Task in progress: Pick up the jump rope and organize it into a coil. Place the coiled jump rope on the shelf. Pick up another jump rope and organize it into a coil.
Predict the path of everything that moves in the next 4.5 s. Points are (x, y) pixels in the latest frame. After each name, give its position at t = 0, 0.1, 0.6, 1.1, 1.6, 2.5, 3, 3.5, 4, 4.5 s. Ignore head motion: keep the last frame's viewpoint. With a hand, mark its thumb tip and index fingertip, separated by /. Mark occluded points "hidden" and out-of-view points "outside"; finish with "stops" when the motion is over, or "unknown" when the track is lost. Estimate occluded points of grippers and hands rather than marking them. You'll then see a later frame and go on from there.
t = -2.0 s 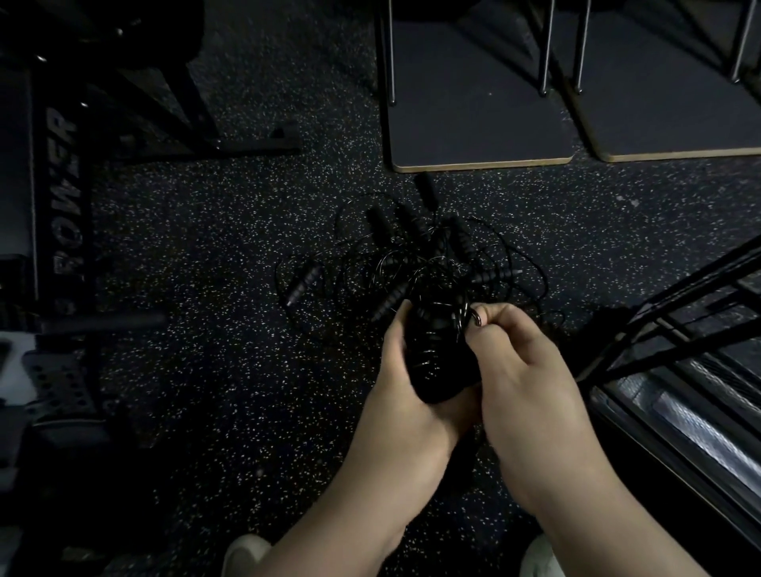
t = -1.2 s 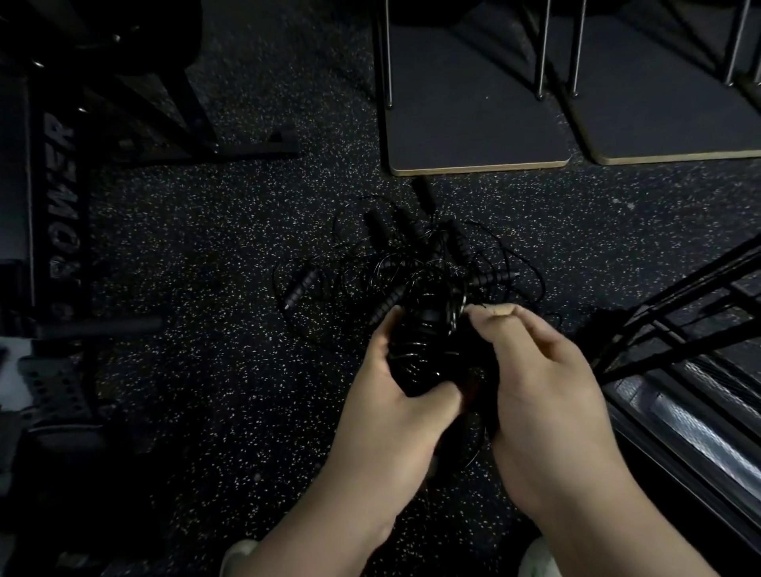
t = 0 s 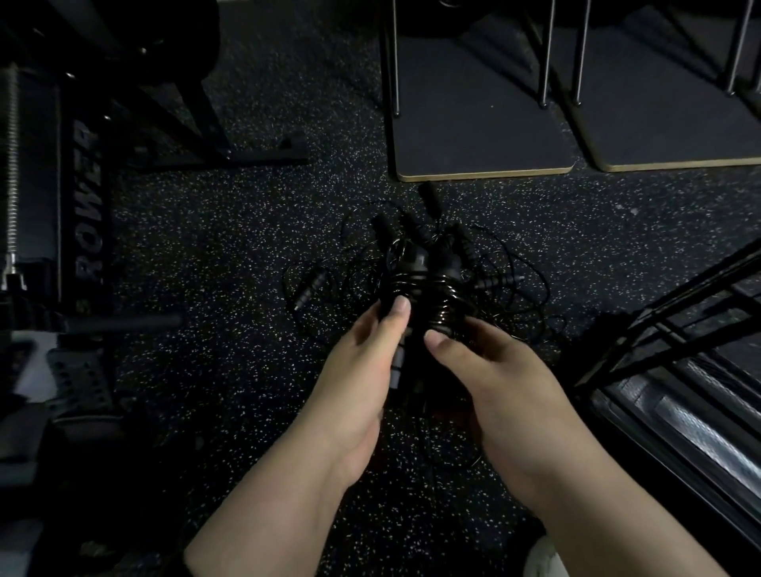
black jump rope with foam handles: (424, 303) (429, 305) (627, 330) hidden outside outside outside outside outside outside
left hand: (405, 297)/(432, 305) (396, 289)/(434, 304) (548, 287)/(533, 293) unknown
right hand: (430, 337)/(424, 324) (429, 335)/(426, 317) (671, 374)/(635, 354) unknown

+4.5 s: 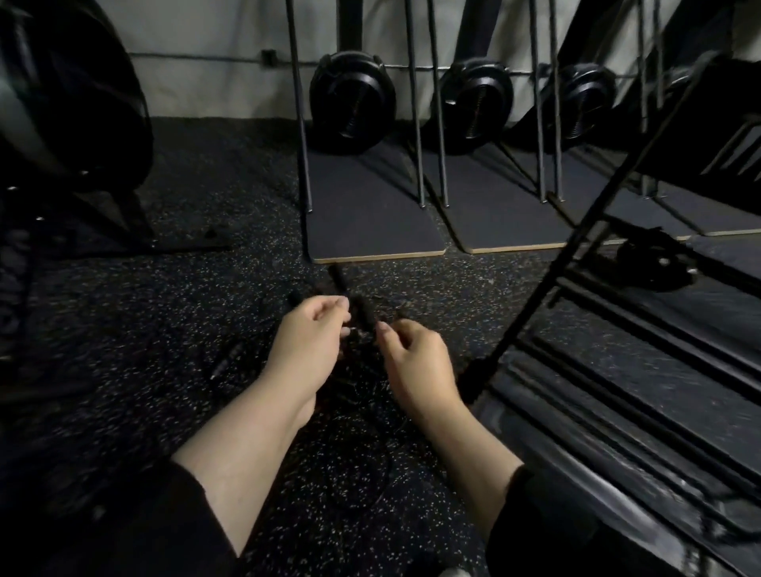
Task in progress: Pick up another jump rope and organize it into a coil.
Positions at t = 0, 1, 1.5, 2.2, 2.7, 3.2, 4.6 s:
black jump rope with foam handles: hidden (286, 358) (293, 360) (301, 357) (274, 353) (245, 347) (238, 367)
left hand: (340, 296)/(352, 298) (245, 373)/(252, 371) (239, 376)/(243, 373) (251, 374)/(255, 371) (255, 352)/(266, 359) (259, 316)/(268, 317) (223, 306)/(246, 314)
right hand: (379, 323)/(381, 352) (310, 396)/(315, 389) (286, 387)/(294, 362) (292, 381)/(302, 384) (274, 380)/(274, 365) (294, 333)/(285, 338) (280, 362)/(286, 317)

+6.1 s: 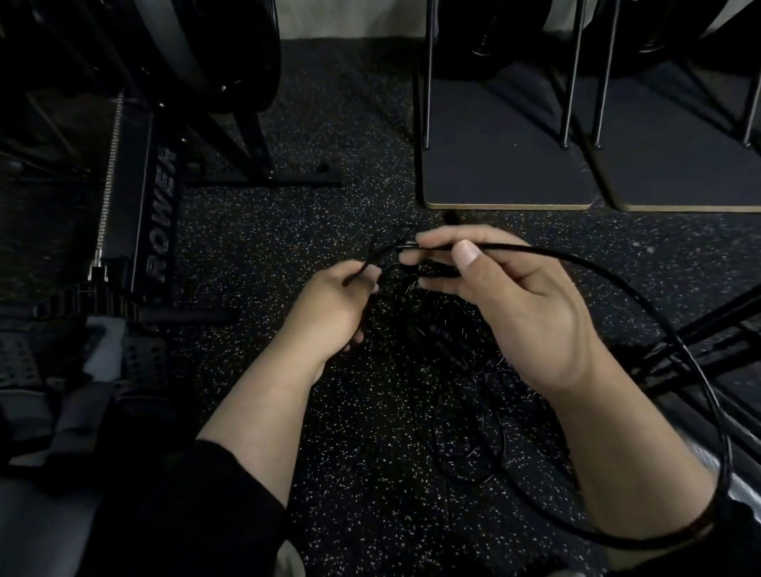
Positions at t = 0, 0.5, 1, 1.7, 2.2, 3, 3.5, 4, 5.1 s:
black jump rope with foam handles: (428, 280) (399, 321) (429, 328) (407, 322) (436, 356) (376, 340) (431, 325) (430, 326) (392, 349)
right hand: (457, 248)/(420, 246) (451, 274)/(422, 294) (467, 289)/(441, 273) (462, 308)/(424, 290) (431, 303)/(429, 315) (443, 278)/(441, 297) (460, 259)/(435, 290) (470, 262)/(447, 274) (469, 285)/(490, 271)

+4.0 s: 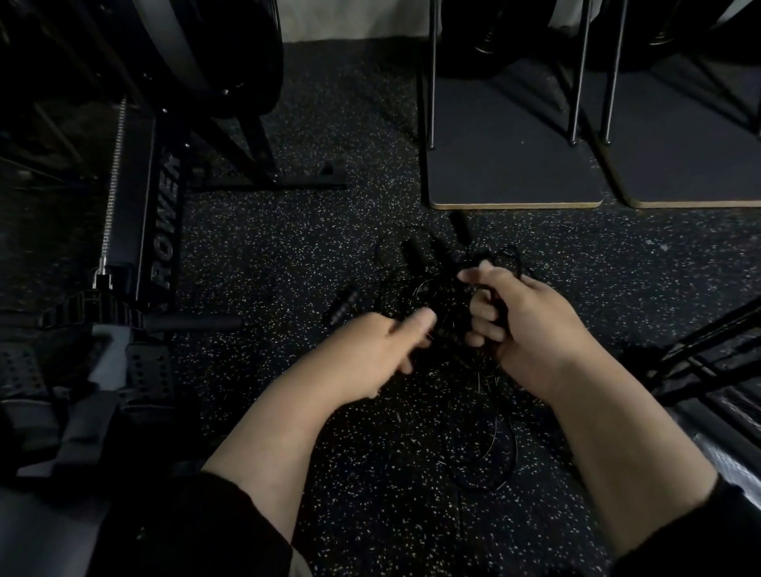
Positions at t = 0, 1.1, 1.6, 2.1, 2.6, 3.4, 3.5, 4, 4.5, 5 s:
black jump rope with foam handles: (440, 333) (400, 357) (453, 363) (426, 340) (388, 362) (438, 323) (405, 330) (388, 358) (398, 357) (455, 386)
left hand: (436, 318)/(431, 344) (428, 298)/(423, 303) (469, 385)/(465, 388) (416, 324)/(422, 336) (391, 284)/(398, 284) (407, 290)/(412, 325) (384, 262)/(403, 309) (390, 278)/(409, 252) (434, 288)/(437, 314) (451, 425)/(431, 438)
right hand: (481, 266)/(457, 279) (480, 290)/(501, 275) (444, 297)/(434, 306) (489, 291)/(467, 298) (456, 318)/(449, 337) (507, 244)/(475, 240) (493, 251)/(460, 264) (479, 281)/(456, 313) (477, 263)/(442, 287) (516, 253)/(507, 270)

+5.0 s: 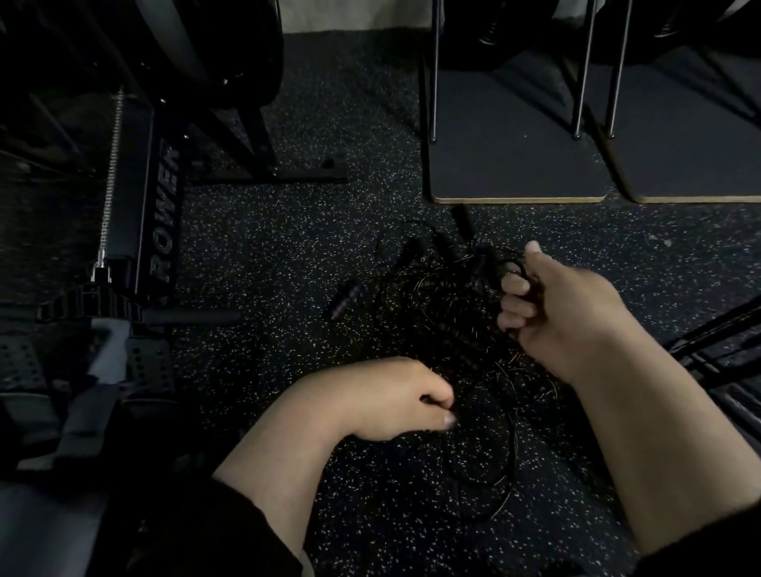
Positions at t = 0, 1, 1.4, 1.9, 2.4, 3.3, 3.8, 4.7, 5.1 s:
black jump rope with foam handles: (458, 381) (407, 377) (446, 382) (373, 384) (423, 378) (443, 424) (413, 374) (439, 351) (437, 340)
left hand: (454, 420)/(433, 433) (442, 298)/(444, 298) (484, 385)/(483, 385) (385, 323)/(400, 345) (447, 278)/(453, 313) (500, 432)/(493, 431) (421, 295)/(437, 318) (472, 303)/(466, 319) (403, 268)/(413, 291)
right hand: (521, 246)/(512, 264) (453, 301)/(449, 353) (456, 315)/(444, 324) (507, 269)/(490, 258) (484, 312)/(458, 308) (504, 296)/(492, 305) (514, 288)/(503, 304) (462, 283)/(464, 288) (475, 351)/(416, 320)

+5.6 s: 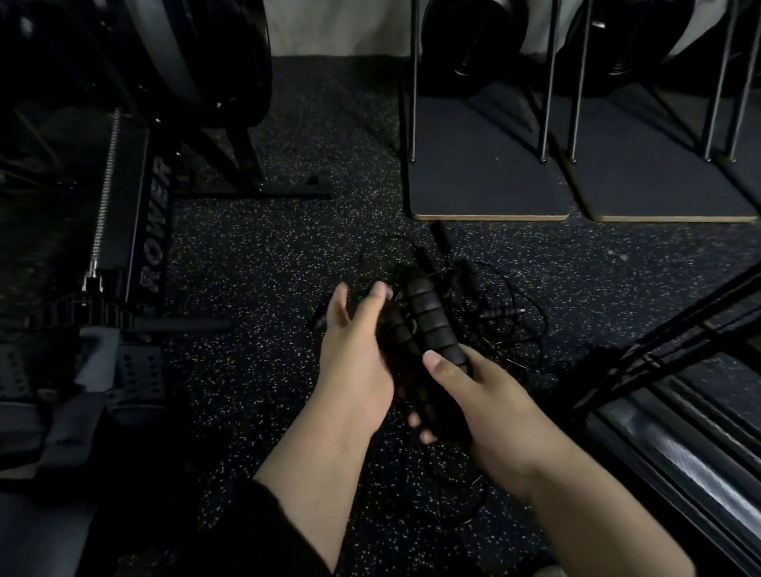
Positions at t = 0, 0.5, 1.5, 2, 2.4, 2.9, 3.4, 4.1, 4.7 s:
black jump rope with foam handles: (424, 347) (439, 362) (444, 345) (441, 357) (461, 365) (487, 331) (465, 401) (448, 343) (470, 345)
left hand: (386, 284)/(357, 281) (436, 341)/(439, 335) (451, 325)/(447, 321) (450, 319)/(454, 331) (385, 313)/(388, 268) (451, 348)/(447, 375) (459, 383)/(457, 382) (421, 354)/(437, 355) (450, 360)/(458, 354)
right hand: (428, 356)/(411, 358) (450, 383)/(425, 387) (435, 362)/(413, 374) (431, 362)/(416, 379) (449, 370)/(431, 389) (469, 335)/(466, 339) (450, 425)/(443, 406) (450, 377)/(448, 313) (465, 370)/(461, 315)

